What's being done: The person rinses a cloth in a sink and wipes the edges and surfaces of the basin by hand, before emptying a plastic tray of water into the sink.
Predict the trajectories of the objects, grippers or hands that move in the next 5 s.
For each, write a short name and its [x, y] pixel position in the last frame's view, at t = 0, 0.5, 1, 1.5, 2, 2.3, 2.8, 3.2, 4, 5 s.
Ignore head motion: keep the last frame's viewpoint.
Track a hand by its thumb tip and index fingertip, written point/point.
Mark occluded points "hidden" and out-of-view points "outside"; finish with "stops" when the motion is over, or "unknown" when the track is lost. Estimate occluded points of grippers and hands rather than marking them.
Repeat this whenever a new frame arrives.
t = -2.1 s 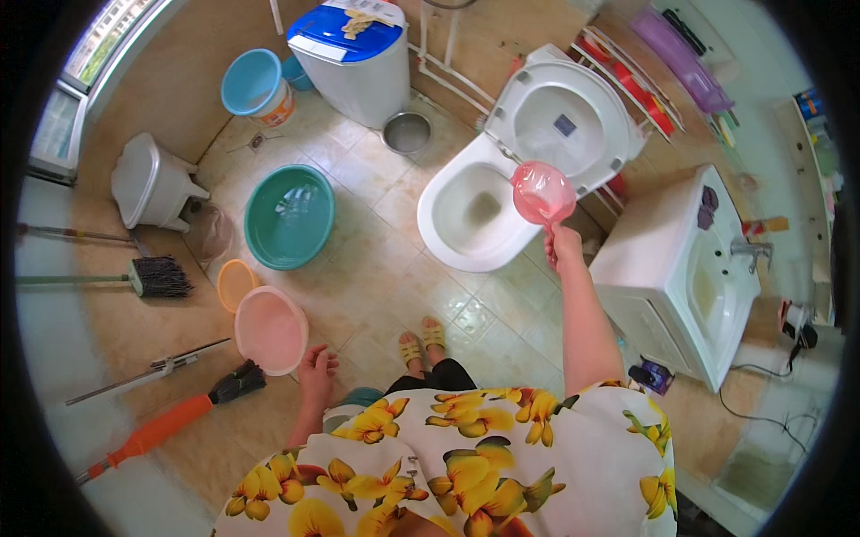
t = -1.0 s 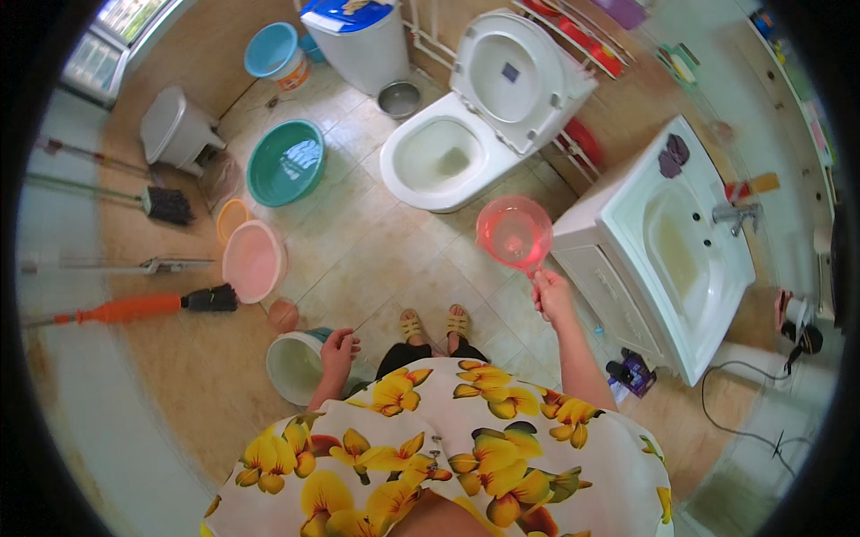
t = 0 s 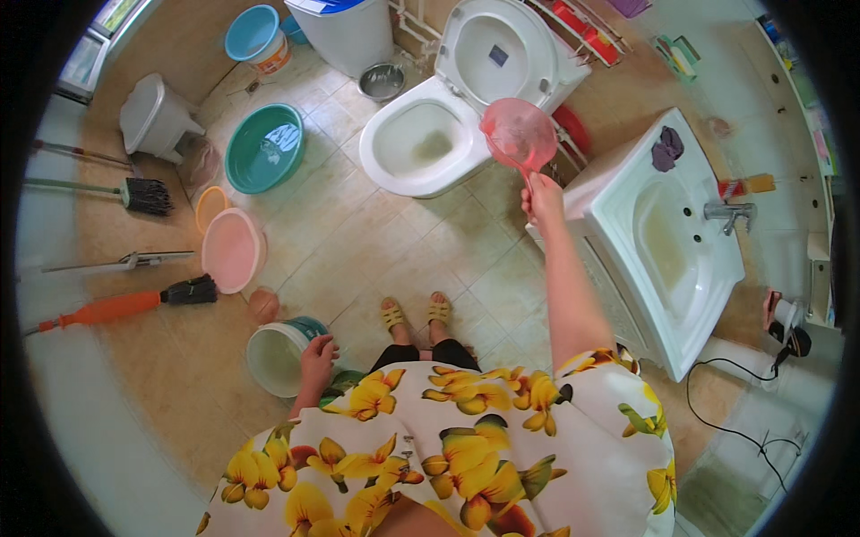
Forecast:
pink plastic water ladle: [519, 136] [534, 217] [533, 233] [477, 164] [422, 158] [484, 164] [448, 165] [452, 151] [516, 234] [572, 157]
left hand: [327, 344]/[329, 338] [338, 337]/[341, 332] [334, 349]/[336, 345] [344, 363]/[346, 361] [347, 372]/[350, 370] [348, 353]/[351, 351] [355, 352]/[357, 351] [353, 360]/[356, 358] [381, 315]/[381, 315] [352, 270]/[348, 277]
right hand: [531, 171]/[524, 184] [541, 257]/[532, 264] [543, 273]/[537, 275] [495, 191]/[497, 188] [437, 177]/[439, 185] [498, 194]/[493, 198] [467, 175]/[469, 176] [462, 170]/[463, 172] [517, 271]/[515, 264] [569, 229]/[576, 208]

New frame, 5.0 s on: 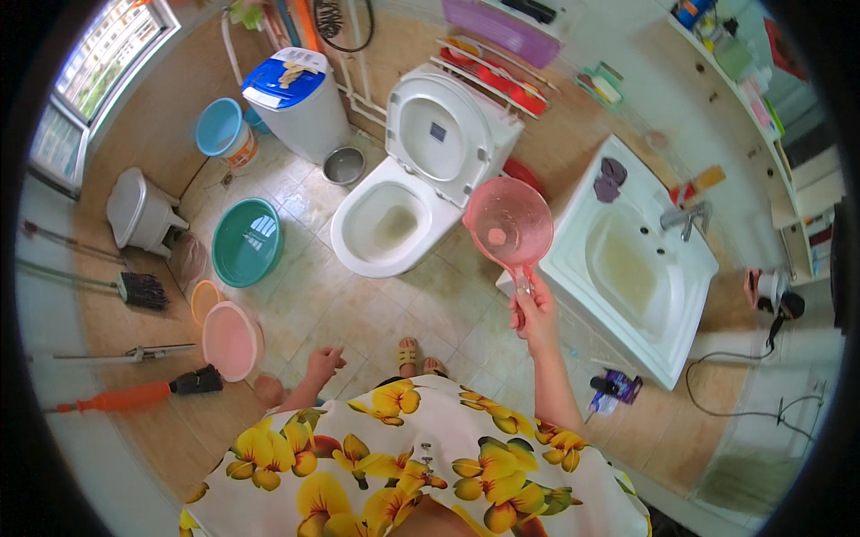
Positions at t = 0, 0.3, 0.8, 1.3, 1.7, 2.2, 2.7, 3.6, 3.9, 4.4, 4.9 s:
pink plastic water ladle: [508, 223] [493, 177] [493, 134] [438, 104] outside outside [387, 181] [269, 312] [251, 362] [275, 344] [279, 366]
left hand: [342, 351]/[340, 358] [326, 354]/[326, 353] [350, 330]/[350, 329] [358, 342]/[359, 341] [358, 344]/[359, 344] [351, 348]/[352, 349] [361, 332]/[362, 332] [339, 425]/[343, 424] [353, 421]/[359, 418] [353, 413]/[357, 409] [388, 409]/[392, 407]
right hand: [516, 290]/[522, 267] [510, 242]/[511, 222] [519, 186]/[517, 169] [504, 146]/[490, 134] [554, 5]/[546, 2] outside [427, 186]/[426, 187] [277, 301]/[283, 296] [256, 338]/[258, 337] [277, 333]/[282, 331] [287, 356]/[290, 355]

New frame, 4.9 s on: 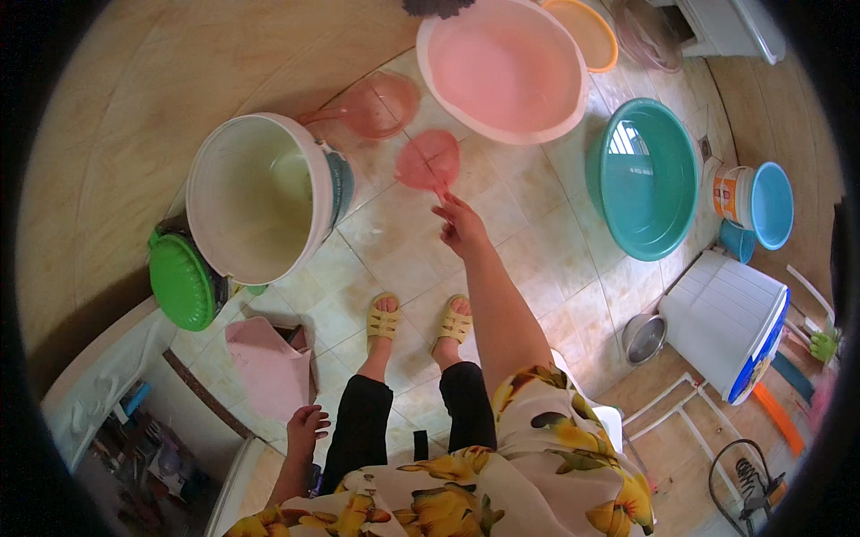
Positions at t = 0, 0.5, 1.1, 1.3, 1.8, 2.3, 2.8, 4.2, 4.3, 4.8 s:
pink plastic water ladle: [429, 161] [459, 170] [459, 170] [459, 170] hidden hidden hidden hidden hidden hidden
left hand: [317, 411]/[320, 408] [346, 383]/[348, 378] unknown
right hand: [444, 204]/[443, 194] [499, 330]/[501, 320] [500, 518]/[507, 507] outside outside outside outside outside outside outside

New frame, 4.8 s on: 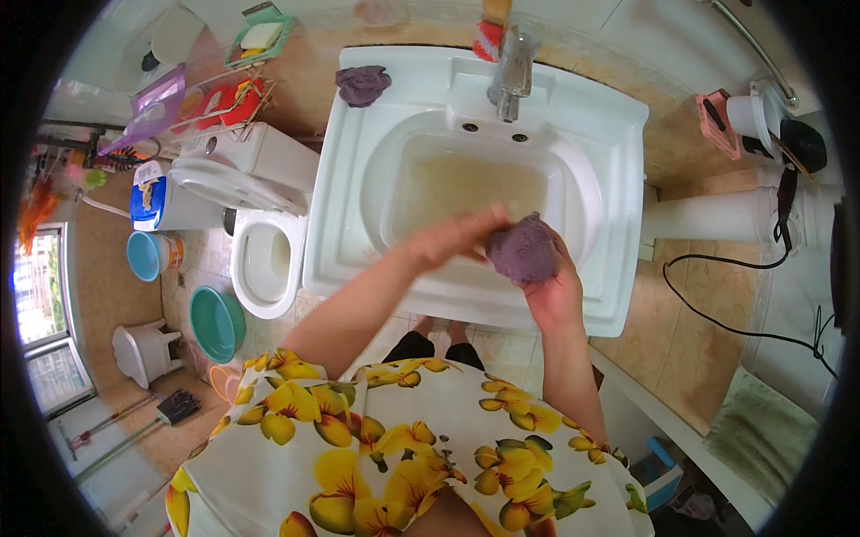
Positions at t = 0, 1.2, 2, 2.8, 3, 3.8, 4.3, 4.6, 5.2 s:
purple cloth: [523, 251] [472, 226] [501, 138] [526, 149] [469, 123] [470, 141] [491, 138] [513, 149] [490, 159]
chrome faucet handle: [519, 63] [519, 63] [530, 56] [551, 51] stops
left hand: [500, 211]/[513, 228] [451, 204]/[472, 207] [469, 119]/[497, 118] [510, 132]/[528, 128] [465, 117]/[489, 121] [465, 114]/[492, 115] [479, 109]/[499, 106] [494, 126]/[522, 129] [484, 127]/[508, 129]
right hand: [554, 241]/[541, 223] [496, 222]/[492, 217] [554, 87]/[534, 97] [551, 126]/[539, 119] [470, 131]/[474, 114] [514, 120]/[536, 99] [551, 108]/[563, 79] [533, 128]/[538, 121] [489, 146]/[494, 118]

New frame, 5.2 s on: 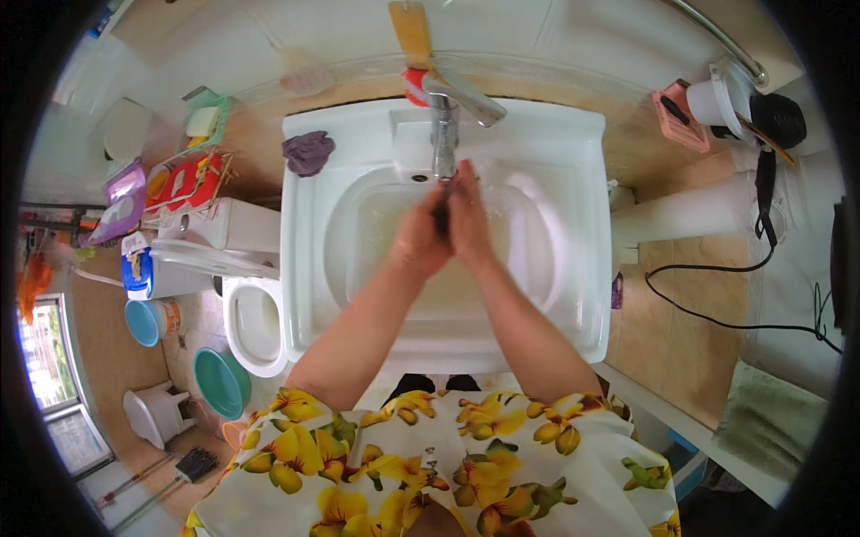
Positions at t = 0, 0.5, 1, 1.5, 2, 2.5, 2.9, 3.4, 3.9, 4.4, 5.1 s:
purple cloth: [442, 212] [459, 215] [429, 191] [414, 216] [438, 214] [450, 218] [434, 212] [449, 216] [425, 195] [410, 209] [446, 223]
left hand: [431, 181]/[457, 176] [453, 185]/[472, 179] [427, 182]/[444, 175] [418, 176]/[436, 169] [426, 180]/[447, 175] [443, 189]/[463, 183] [428, 184]/[448, 182] [439, 189]/[460, 185] [422, 172]/[438, 166] [413, 170]/[434, 170] [442, 189]/[462, 189]
right hand: [438, 200]/[442, 168] [456, 185]/[462, 162] [444, 191]/[447, 160] [419, 232]/[423, 188] [432, 206]/[441, 172] [460, 177]/[467, 154] [442, 205]/[449, 166] [453, 188]/[455, 158] [427, 205]/[429, 163] [410, 222]/[417, 176] [445, 192]/[457, 158]

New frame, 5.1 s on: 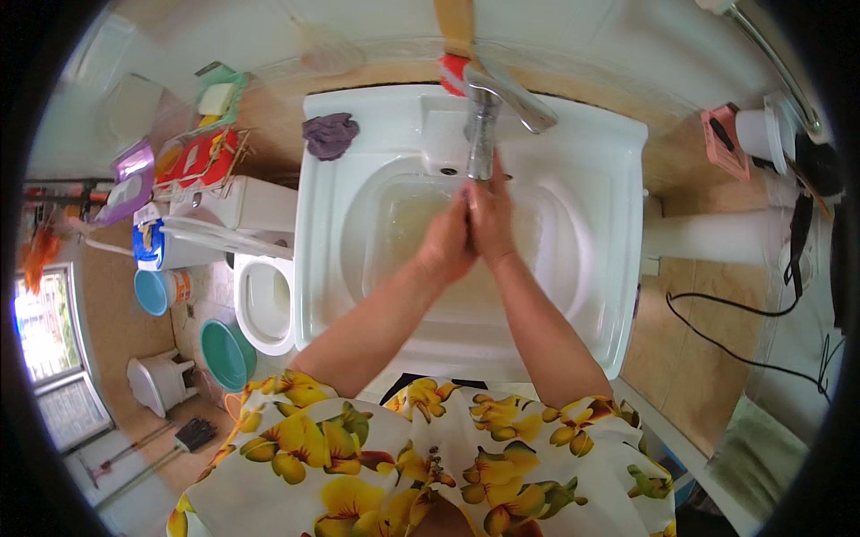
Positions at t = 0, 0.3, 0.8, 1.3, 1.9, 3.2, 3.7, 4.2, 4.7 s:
purple cloth: [468, 222] [465, 216] [440, 192] [439, 202] [427, 214] [468, 215] [468, 219] [442, 199] [461, 196]
left hand: [466, 185]/[486, 185] [462, 182]/[479, 176] [435, 168]/[462, 170] [438, 157]/[461, 164] [428, 158]/[446, 147] [455, 179]/[476, 172] [465, 178]/[485, 178] [444, 167]/[464, 168] [447, 165]/[471, 163]
right hand: [470, 191]/[485, 154] [472, 185]/[481, 153] [440, 209]/[449, 163] [441, 221]/[453, 177] [435, 216]/[444, 164] [465, 195]/[470, 157] [478, 192]/[483, 158] [446, 220]/[459, 175] [462, 201]/[473, 164]

